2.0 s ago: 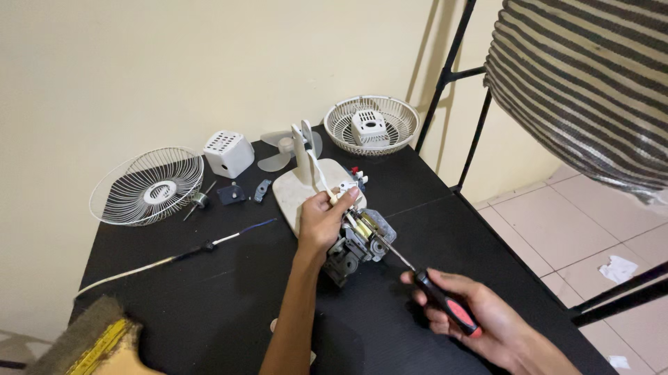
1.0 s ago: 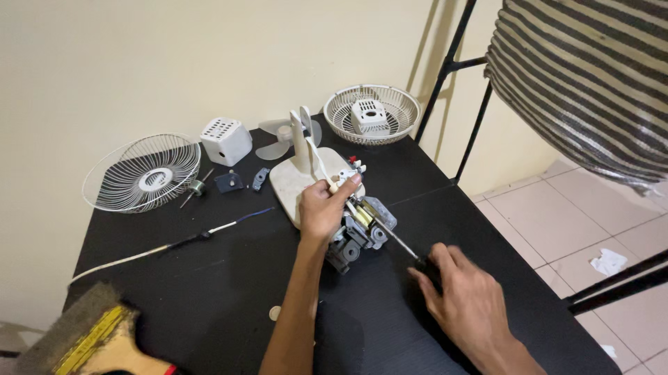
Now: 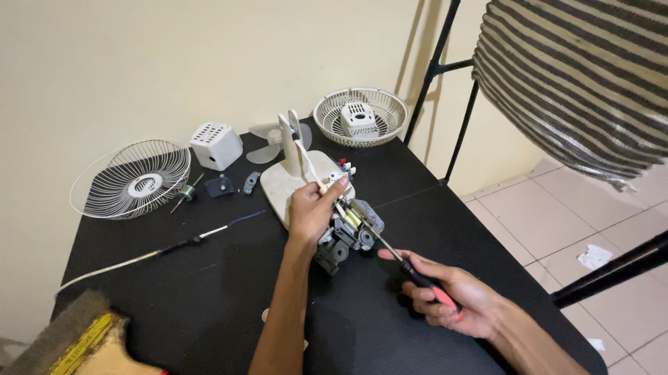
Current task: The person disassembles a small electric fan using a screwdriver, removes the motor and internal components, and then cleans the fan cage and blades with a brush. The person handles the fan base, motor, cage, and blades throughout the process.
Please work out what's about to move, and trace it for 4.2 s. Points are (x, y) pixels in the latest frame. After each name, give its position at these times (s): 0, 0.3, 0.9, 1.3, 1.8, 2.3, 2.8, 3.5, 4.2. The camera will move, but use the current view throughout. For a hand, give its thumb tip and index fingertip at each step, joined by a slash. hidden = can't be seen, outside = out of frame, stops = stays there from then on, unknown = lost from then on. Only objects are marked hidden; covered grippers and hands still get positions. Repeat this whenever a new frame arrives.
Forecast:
right hand: (414, 255)/(382, 254) (411, 258)/(390, 258) (421, 259)/(398, 270) (410, 253)/(397, 282) (420, 256)/(407, 291) (417, 258)/(405, 291) (418, 257)/(404, 290) (409, 250)/(394, 283) (402, 261)/(404, 284)

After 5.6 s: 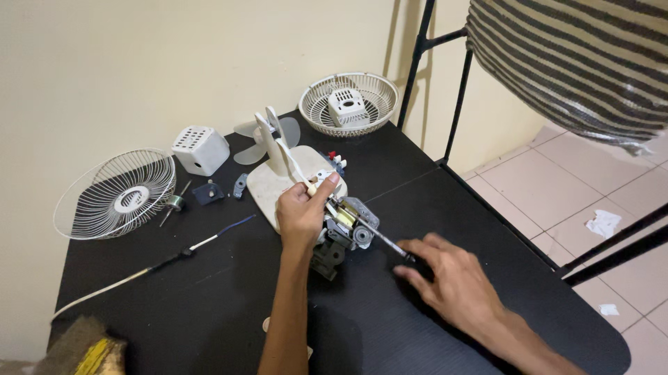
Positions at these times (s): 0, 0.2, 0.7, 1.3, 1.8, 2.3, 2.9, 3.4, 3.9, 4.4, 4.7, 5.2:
red and black screwdriver: (406, 255) (406, 257) (409, 256) (406, 263) (407, 260) (414, 257) (414, 262) (410, 264) (365, 284) (363, 268) (369, 255) (386, 243)
grey gearbox with white gear: (329, 256) (328, 257) (332, 257) (328, 258) (325, 260) (323, 260) (323, 260) (323, 260) (323, 260) (323, 260) (323, 260) (334, 241)
small metal screw: hidden hidden hidden hidden hidden hidden (339, 213) (284, 220) outside hidden hidden hidden
left hand: (333, 178)/(328, 186) (334, 178)/(328, 187) (335, 179)/(328, 199) (333, 177)/(327, 194) (329, 178)/(324, 197) (329, 180)/(315, 191) (330, 202)/(331, 206) (282, 205)/(283, 219) outside outside (185, 372)/(175, 371) (358, 254)/(316, 226)
right hand: (400, 272)/(397, 246) (394, 265)/(401, 242) (400, 274)/(398, 246) (390, 277)/(388, 246) (394, 277)/(392, 248) (404, 275)/(402, 250) (406, 278)/(395, 247) (405, 283)/(400, 251) (364, 305)/(353, 272) (361, 289)/(356, 263) (363, 272)/(358, 252) (378, 255)/(374, 241)

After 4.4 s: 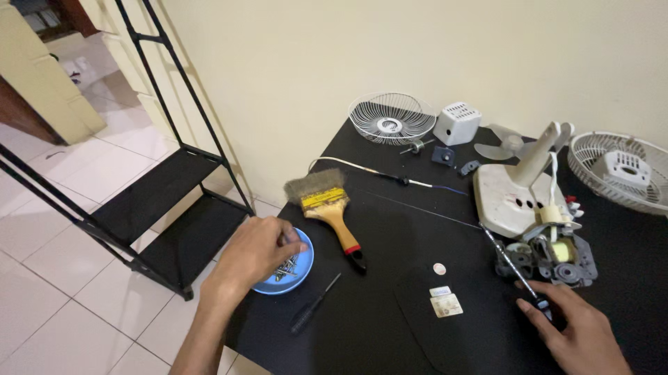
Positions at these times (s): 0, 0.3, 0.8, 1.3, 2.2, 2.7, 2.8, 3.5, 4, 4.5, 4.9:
red and black screwdriver: (532, 294) (558, 287) (589, 289) (597, 283) (573, 294) (582, 289) (584, 289) (567, 291) (537, 300) stops
grey gearbox with white gear: (516, 261) (516, 261) (533, 251) (493, 234) (514, 270) (535, 265) (538, 264) (516, 247) (480, 206) stops
left hand: (304, 249)/(292, 249) (399, 242)/(385, 238) (558, 275)/(526, 228) (508, 231)/(502, 226) (515, 240)/(540, 257) (526, 239)/(532, 238) (542, 260)/(539, 231) (528, 243)/(526, 234) (480, 207)/(480, 202) stops
right hand: (518, 307)/(527, 286) (542, 294)/(546, 276) (573, 292)/(574, 279) (582, 287)/(580, 275) (538, 300)/(551, 291) (544, 295)/(556, 290) (544, 295)/(555, 287) (554, 299)/(547, 285) (532, 311)/(529, 285) (528, 309)/(520, 286) (531, 311)/(518, 282)

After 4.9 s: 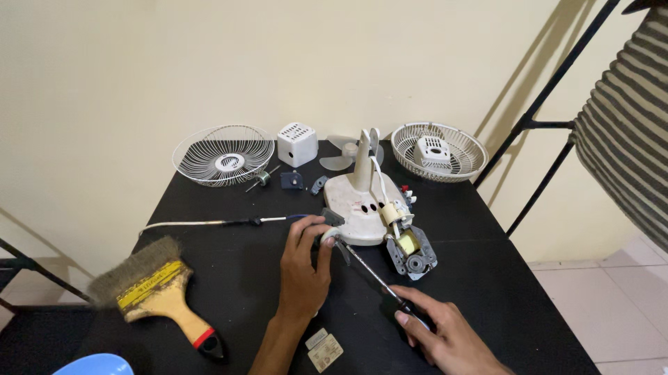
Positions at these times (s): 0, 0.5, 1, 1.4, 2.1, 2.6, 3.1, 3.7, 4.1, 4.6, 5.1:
red and black screwdriver: (400, 301) (399, 305) (400, 305) (400, 296) (408, 297) (409, 295) (409, 290) (408, 291) (413, 288) (409, 285) (406, 285)
right hand: (399, 314)/(387, 287) (399, 318)/(388, 299) (412, 296)/(385, 311) (404, 318)/(404, 293) (405, 304)/(399, 284) (419, 303)/(413, 290) (414, 301)/(415, 289) (420, 292)/(424, 319) (415, 307)/(424, 286) (412, 303)/(418, 285) (420, 292)/(418, 299)

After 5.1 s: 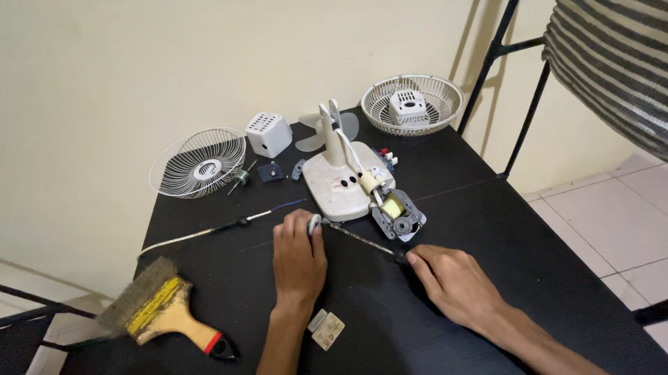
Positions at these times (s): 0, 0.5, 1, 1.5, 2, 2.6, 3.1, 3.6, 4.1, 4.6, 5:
right hand: (411, 259)/(413, 266) (403, 269)/(413, 253) (405, 269)/(407, 245) (409, 264)/(412, 250) (411, 252)/(412, 250) (418, 253)/(422, 249) (415, 262)/(420, 247) (409, 270)/(412, 237) (412, 271)/(407, 243) (410, 269)/(412, 245) (412, 262)/(421, 261)

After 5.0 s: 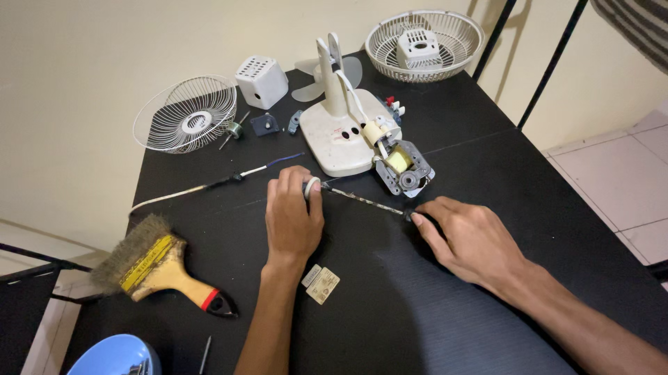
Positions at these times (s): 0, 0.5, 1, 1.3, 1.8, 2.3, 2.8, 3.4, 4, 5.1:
grey gearbox with white gear: (311, 186) (311, 185) (309, 185) (309, 185) (308, 185) (309, 186) (311, 187) (301, 184) (305, 187) (292, 174)
left hand: (317, 181)/(311, 178) (317, 181)/(310, 176) (316, 181)/(309, 176) (315, 181)/(309, 176) (315, 181)/(309, 177) (316, 181)/(309, 181) (317, 186)/(318, 174) (314, 185)/(324, 183) (320, 196)/(322, 186) (323, 192)/(324, 182)
right hand: (417, 222)/(426, 221) (412, 230)/(418, 202) (410, 236)/(411, 205) (411, 220)/(417, 209) (413, 233)/(416, 205) (415, 232)/(416, 205) (406, 227)/(412, 212) (409, 235)/(414, 209) (413, 224)/(419, 212) (410, 232)/(416, 212)

